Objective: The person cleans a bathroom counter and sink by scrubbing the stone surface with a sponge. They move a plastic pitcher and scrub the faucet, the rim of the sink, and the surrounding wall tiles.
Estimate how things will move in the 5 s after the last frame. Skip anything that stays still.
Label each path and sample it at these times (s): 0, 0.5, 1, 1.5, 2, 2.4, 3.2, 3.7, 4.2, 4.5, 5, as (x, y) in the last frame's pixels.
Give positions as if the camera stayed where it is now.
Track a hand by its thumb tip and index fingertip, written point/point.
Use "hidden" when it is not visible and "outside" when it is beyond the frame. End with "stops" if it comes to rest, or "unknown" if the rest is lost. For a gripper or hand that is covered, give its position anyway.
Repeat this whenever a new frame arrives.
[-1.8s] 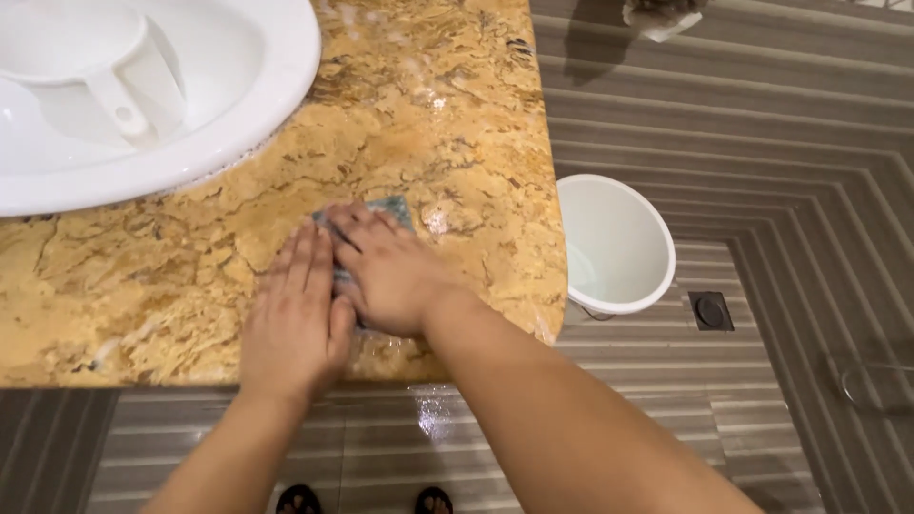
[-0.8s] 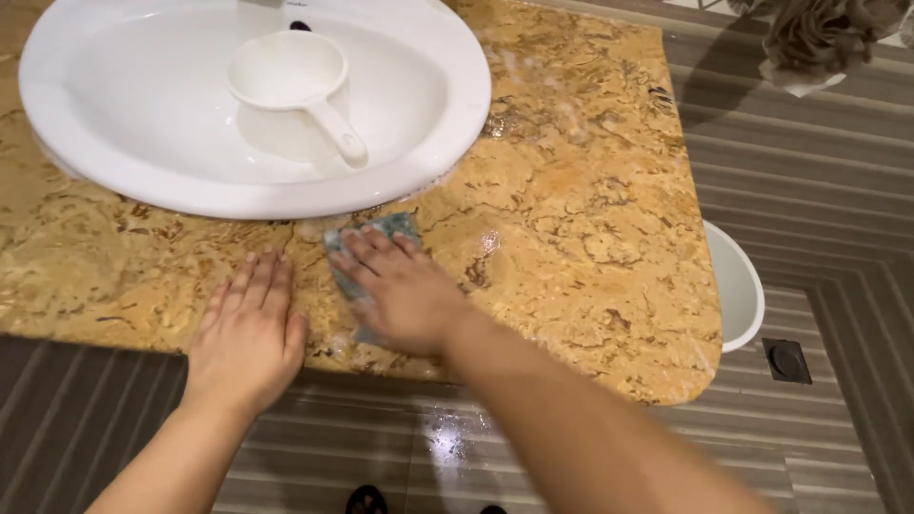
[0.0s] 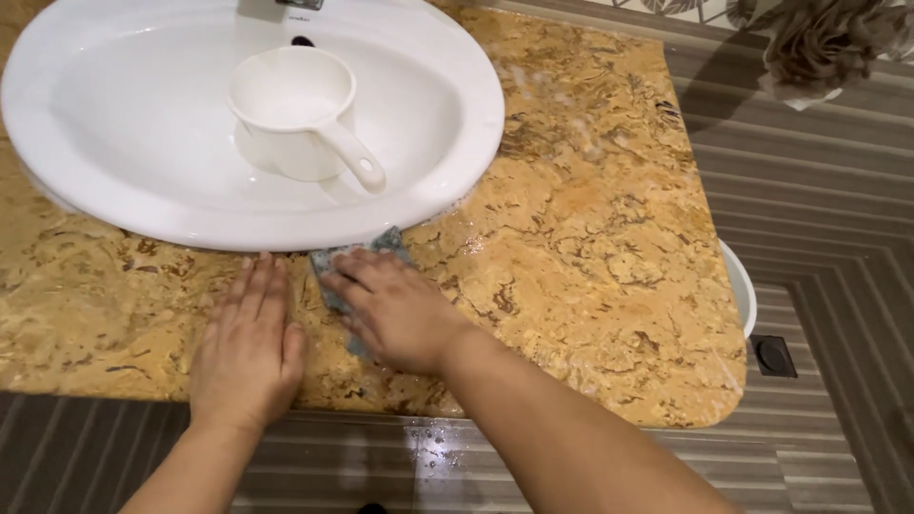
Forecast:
green scouring sponge: (363, 286) (407, 274) (295, 292) (326, 292) (346, 301) (377, 311) (330, 343) (190, 332) (289, 321) (215, 300) (243, 300)
left hand: (296, 321)/(277, 261) (298, 321)/(270, 256) (247, 317)/(225, 251) (257, 314)/(235, 248) (252, 313)/(230, 248) (255, 315)/(236, 250) (220, 342)/(209, 280) (156, 353)/(137, 287) (191, 337)/(174, 270) (191, 340)/(162, 276) (190, 314)/(170, 246)
right hand: (343, 317)/(327, 267) (383, 297)/(379, 247) (274, 323)/(253, 276) (296, 326)/(288, 269) (306, 348)/(313, 266) (319, 339)/(354, 249) (324, 409)/(285, 317) (142, 406)/(138, 312) (253, 354)/(253, 274) (184, 332)/(171, 271) (249, 333)/(247, 318)

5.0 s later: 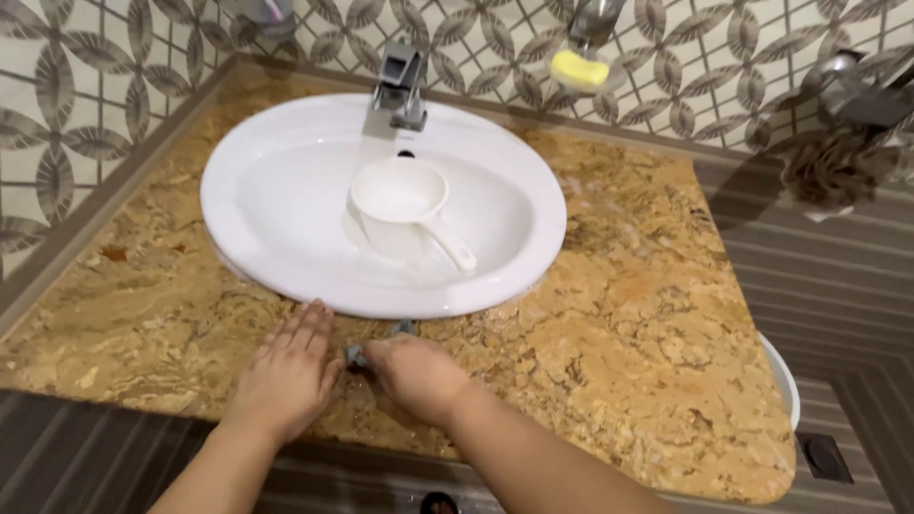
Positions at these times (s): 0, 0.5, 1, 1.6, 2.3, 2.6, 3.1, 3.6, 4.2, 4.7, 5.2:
green scouring sponge: (380, 350) (394, 222) (382, 170) (378, 226) (382, 221) (380, 234) (326, 315) (265, 342) (294, 348) (265, 372) (338, 336)
left hand: (337, 359)/(326, 307) (373, 236)/(357, 187) (376, 214)/(358, 178) (390, 234)/(353, 194) (389, 230)/(353, 183) (357, 248)/(330, 190) (255, 314)/(263, 264) (229, 335)/(243, 280) (228, 343)/(235, 288) (220, 331)/(231, 286) (226, 346)/(217, 305)
right hand: (385, 376)/(379, 365) (399, 208)/(395, 207) (389, 173)/(388, 171) (386, 240)/(379, 232) (378, 215)/(377, 222) (378, 216)/(381, 218) (313, 296)/(311, 290) (276, 336)/(291, 327) (303, 353)/(314, 330) (258, 324)/(270, 323) (318, 361)/(319, 323)

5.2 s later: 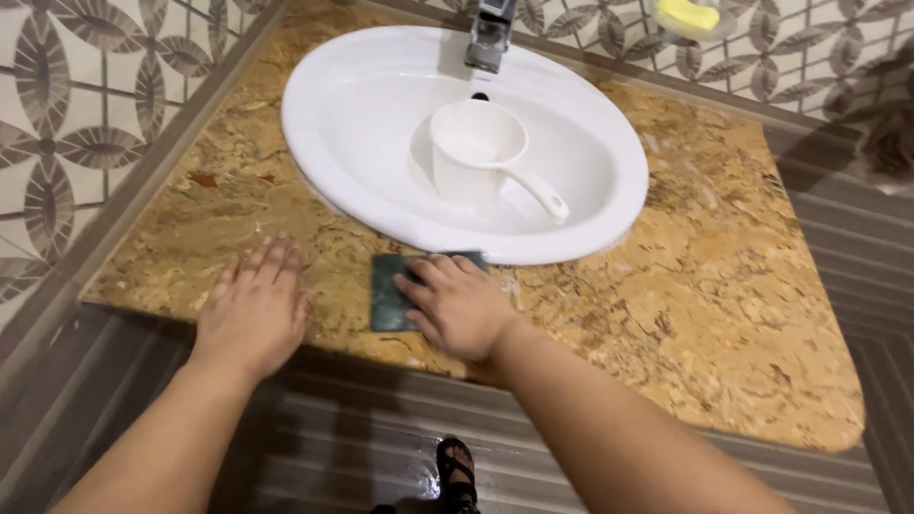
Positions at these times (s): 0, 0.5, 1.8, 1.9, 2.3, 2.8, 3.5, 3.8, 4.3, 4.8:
green scouring sponge: (423, 291) (323, 232) (417, 277) (443, 285) (546, 303) (488, 284) (510, 300) (497, 288) (598, 305) (513, 319)
left hand: (307, 294)/(293, 250) (288, 273)/(268, 227) (378, 289)/(356, 237) (400, 295)/(380, 242) (458, 309)/(443, 249) (456, 287)/(432, 245) (457, 296)/(443, 247) (457, 289)/(438, 245) (464, 305)/(447, 255) (459, 314)/(454, 265)
right hand: (407, 315)/(401, 277) (283, 247)/(275, 205) (379, 312)/(366, 268) (419, 317)/(399, 272) (527, 322)/(510, 281) (449, 319)/(427, 294) (491, 331)/(467, 289) (458, 320)/(442, 282) (568, 313)/(568, 277) (473, 320)/(483, 285)

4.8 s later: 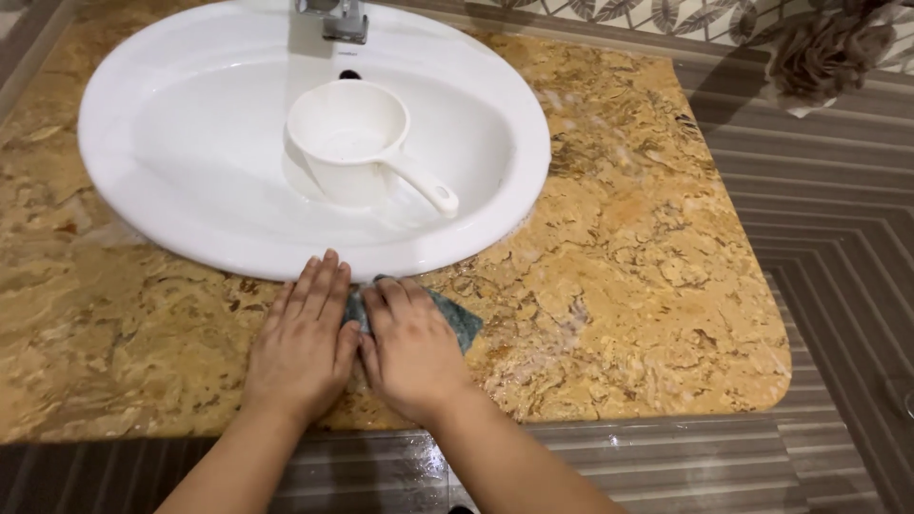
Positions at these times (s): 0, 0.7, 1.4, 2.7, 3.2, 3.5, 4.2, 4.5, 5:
green scouring sponge: (411, 320) (451, 310) (564, 303) (613, 294) (577, 286) (688, 312) (565, 339) (556, 310) (398, 329)
left hand: (353, 322)/(339, 265) (350, 319)/(335, 257) (445, 331)/(435, 272) (521, 305)/(502, 251) (522, 303)/(509, 250) (526, 304)/(514, 251) (484, 313)/(477, 274) (446, 343)/(437, 282) (329, 339)/(319, 275)
right hand: (361, 332)/(372, 285) (396, 309)/(428, 267) (509, 297)/(532, 259) (590, 297)/(590, 257) (552, 294)/(544, 252) (662, 308)/(662, 269) (539, 368)/(519, 317) (532, 328)/(517, 281) (364, 366)/(332, 315)

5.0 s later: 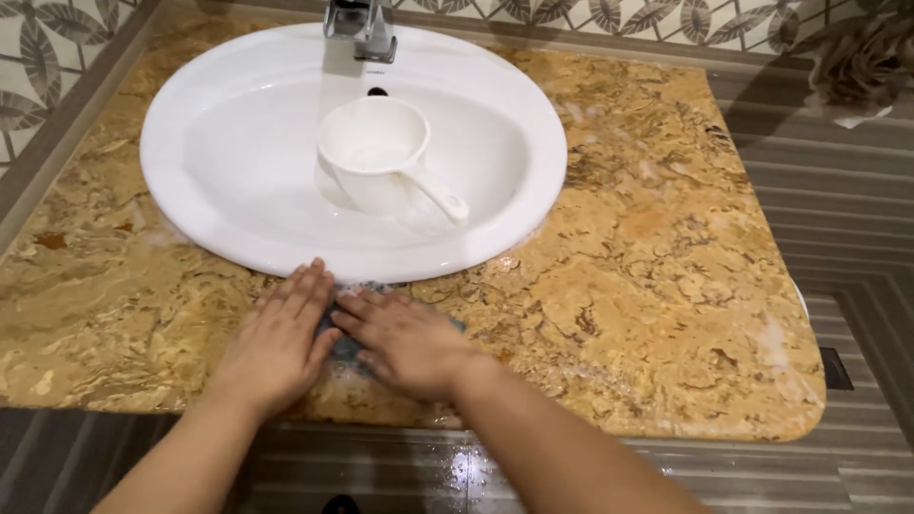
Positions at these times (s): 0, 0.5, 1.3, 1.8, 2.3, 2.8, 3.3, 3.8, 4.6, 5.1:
green scouring sponge: (388, 323) (355, 318) (190, 296) (147, 247) (112, 267) (125, 194) (82, 252) (94, 267) (102, 283) (67, 304)
left hand: (331, 329)/(327, 272) (262, 311)/(258, 251) (108, 328)/(91, 272) (92, 324)/(66, 268) (57, 311)/(16, 262) (70, 300)/(30, 251) (57, 312)/(4, 264) (52, 307)/outside (53, 348)/outside (40, 387)/outside
right hand: (352, 353)/(331, 307) (338, 358)/(315, 302) (174, 338)/(143, 297) (103, 274)/(108, 228) (91, 308)/(57, 262) (75, 211)/(85, 172) (70, 307)/(36, 285) (55, 306)/(27, 265) (79, 318)/(42, 290) (33, 356)/outside

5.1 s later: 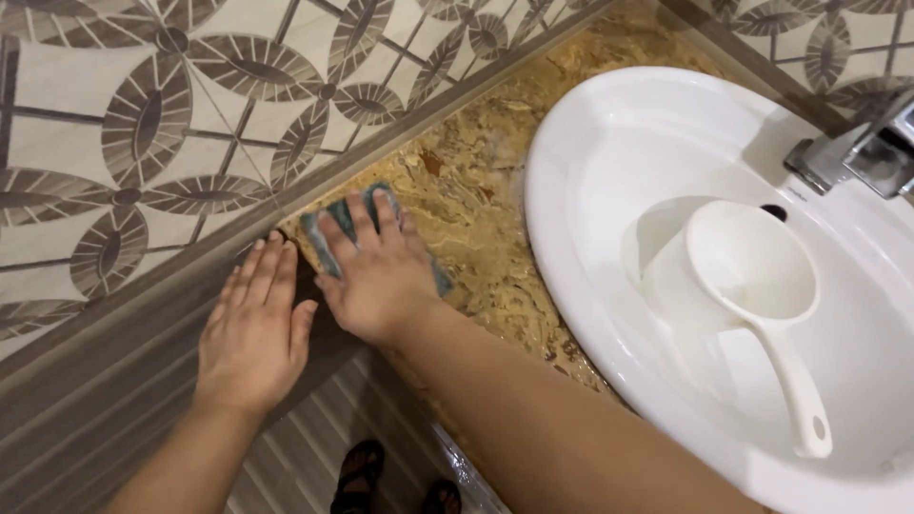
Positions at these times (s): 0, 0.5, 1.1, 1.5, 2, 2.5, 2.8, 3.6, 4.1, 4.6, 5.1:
green scouring sponge: (371, 248) (369, 276) (343, 272) (350, 270) (446, 377) (428, 217) (457, 169) (472, 135) (474, 121) (496, 111) (509, 101)
left hand: (308, 301)/(284, 246) (295, 329)/(274, 269) (278, 317)/(277, 246) (273, 294)/(282, 225) (323, 288)/(337, 219) (381, 245)/(391, 186) (414, 200)/(419, 151) (474, 172)/(490, 119) (474, 150)/(495, 112) (505, 131)/(513, 95) (523, 114)/(528, 90)
right hand: (324, 280)/(328, 213) (346, 284)/(343, 225) (319, 303)/(340, 237) (308, 293)/(352, 229) (396, 351)/(464, 325) (383, 241)/(421, 182) (415, 189)/(446, 145) (482, 210)/(530, 177) (469, 172)/(523, 145) (467, 169)/(523, 136) (468, 161)/(541, 131)

